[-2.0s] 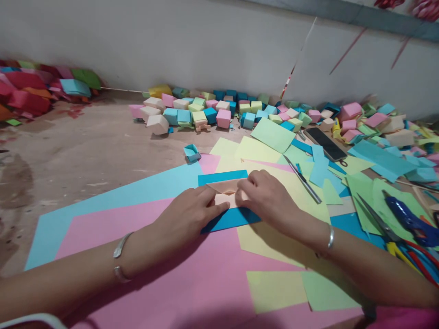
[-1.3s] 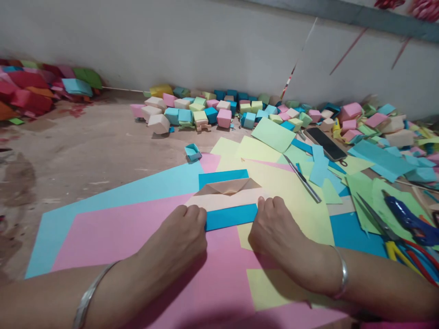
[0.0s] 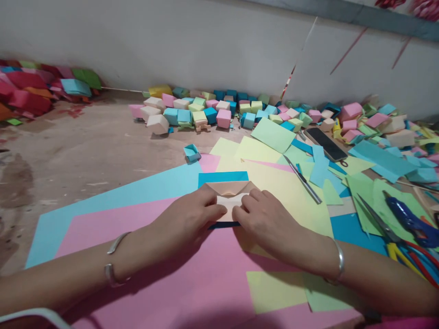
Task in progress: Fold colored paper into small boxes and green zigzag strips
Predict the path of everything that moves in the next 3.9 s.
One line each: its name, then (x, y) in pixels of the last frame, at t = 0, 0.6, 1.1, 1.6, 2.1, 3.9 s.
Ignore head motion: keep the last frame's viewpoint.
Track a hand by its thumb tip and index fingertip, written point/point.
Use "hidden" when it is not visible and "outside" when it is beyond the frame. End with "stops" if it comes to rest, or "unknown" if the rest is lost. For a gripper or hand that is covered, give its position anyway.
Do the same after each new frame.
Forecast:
peach origami paper: (228, 200) (225, 193) (218, 174) (213, 162) (221, 162) (232, 184)
dark blue creased paper: (224, 178) (219, 200) (219, 200) (219, 200) (219, 200) hidden
left hand: (215, 216)/(222, 225) (218, 211)/(216, 209) (228, 226)/(230, 227) (235, 199)/(241, 186) (233, 169)/(238, 171) (232, 193)/(232, 184)
right hand: (249, 215)/(247, 224) (238, 204)/(233, 205) (240, 192)/(232, 189) (235, 206)/(223, 192) (227, 186)/(224, 174) (242, 170)/(242, 172)

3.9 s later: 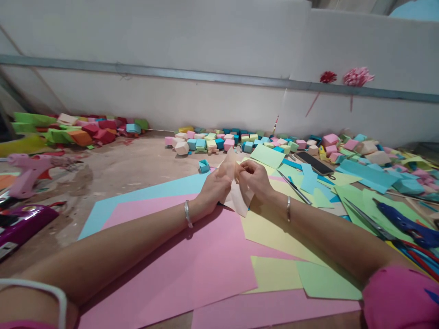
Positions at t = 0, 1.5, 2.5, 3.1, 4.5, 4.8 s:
left hand: (232, 186)/(232, 180) (230, 180)/(227, 175) (229, 186)/(238, 180) (229, 179)/(229, 176) (228, 177)/(231, 172) (221, 175)/(224, 172)

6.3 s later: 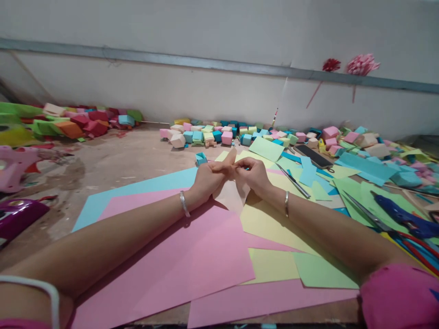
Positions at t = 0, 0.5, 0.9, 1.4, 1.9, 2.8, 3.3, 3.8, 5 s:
peach origami paper: (230, 179) (229, 186) (232, 181) (231, 181) (236, 180) (241, 178) (232, 191) (227, 180) (234, 193)
left hand: (231, 174)/(233, 174) (235, 172)/(235, 175) (229, 171)/(225, 163) (222, 175)/(230, 171) (228, 163)/(229, 160) (232, 170)/(231, 168) (231, 175)/(231, 173) (225, 165)/(226, 165) (229, 175)/(227, 173)
right hand: (238, 170)/(234, 169) (235, 172)/(233, 169) (238, 169)/(237, 166) (239, 172)/(236, 170) (236, 166)/(237, 168) (233, 168)/(235, 167) (236, 175)/(240, 174) (245, 162)/(239, 158) (239, 174)/(234, 174)

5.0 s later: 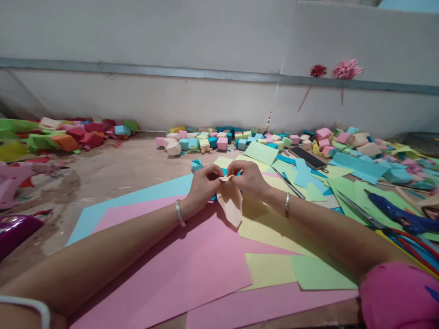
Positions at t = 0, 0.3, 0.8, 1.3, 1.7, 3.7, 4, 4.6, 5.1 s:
peach origami paper: (230, 198) (230, 202) (228, 202) (226, 207) (224, 205) (220, 160) (222, 163) (224, 170) (224, 172)
left hand: (225, 181)/(223, 179) (219, 187)/(224, 182) (223, 183)/(226, 178) (222, 183)/(226, 178) (224, 179)/(225, 173) (228, 173)/(221, 165) (223, 181)/(221, 166) (222, 179)/(221, 174) (218, 178)/(218, 166)
right hand: (235, 179)/(229, 179) (235, 178)/(227, 180) (230, 179)/(229, 183) (231, 182)/(231, 185) (231, 178)/(230, 181) (233, 174)/(233, 168) (235, 171)/(234, 169) (235, 175)/(232, 173) (235, 176)/(234, 173)

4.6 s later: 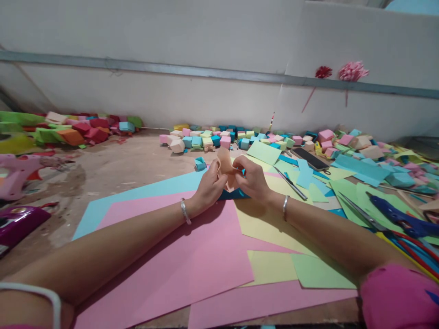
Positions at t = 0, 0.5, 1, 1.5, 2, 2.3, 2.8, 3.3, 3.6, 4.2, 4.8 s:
peach origami paper: (227, 168) (227, 170) (225, 170) (226, 169) (225, 169) (224, 167) (226, 169) (229, 169) (231, 168) (229, 168) (233, 175)
right hand: (238, 173)/(236, 171) (239, 174)/(237, 172) (234, 179)/(230, 175) (235, 173)/(236, 173) (233, 175)/(233, 177) (231, 177)/(233, 178) (233, 180)/(234, 180) (233, 177)/(233, 176) (230, 177)/(233, 173) (238, 174)/(241, 175) (237, 171)/(236, 166)

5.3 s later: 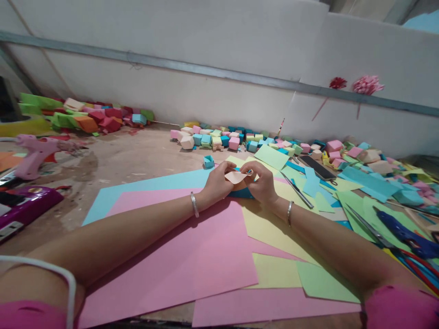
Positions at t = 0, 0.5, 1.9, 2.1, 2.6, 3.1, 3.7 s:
peach origami paper: (238, 179) (242, 175) (245, 167) (244, 169) (240, 171) (242, 171) (241, 175)
left hand: (237, 181)/(237, 170) (232, 177)/(239, 167) (246, 179)/(247, 167) (245, 178)/(247, 165) (247, 184)/(247, 165) (237, 181)/(243, 177) (244, 185)/(243, 178)
right hand: (248, 178)/(243, 176) (252, 173)/(250, 164) (251, 167)/(246, 155) (249, 166)/(244, 164) (246, 168)/(244, 168) (244, 171)/(239, 171) (245, 170)/(234, 165)

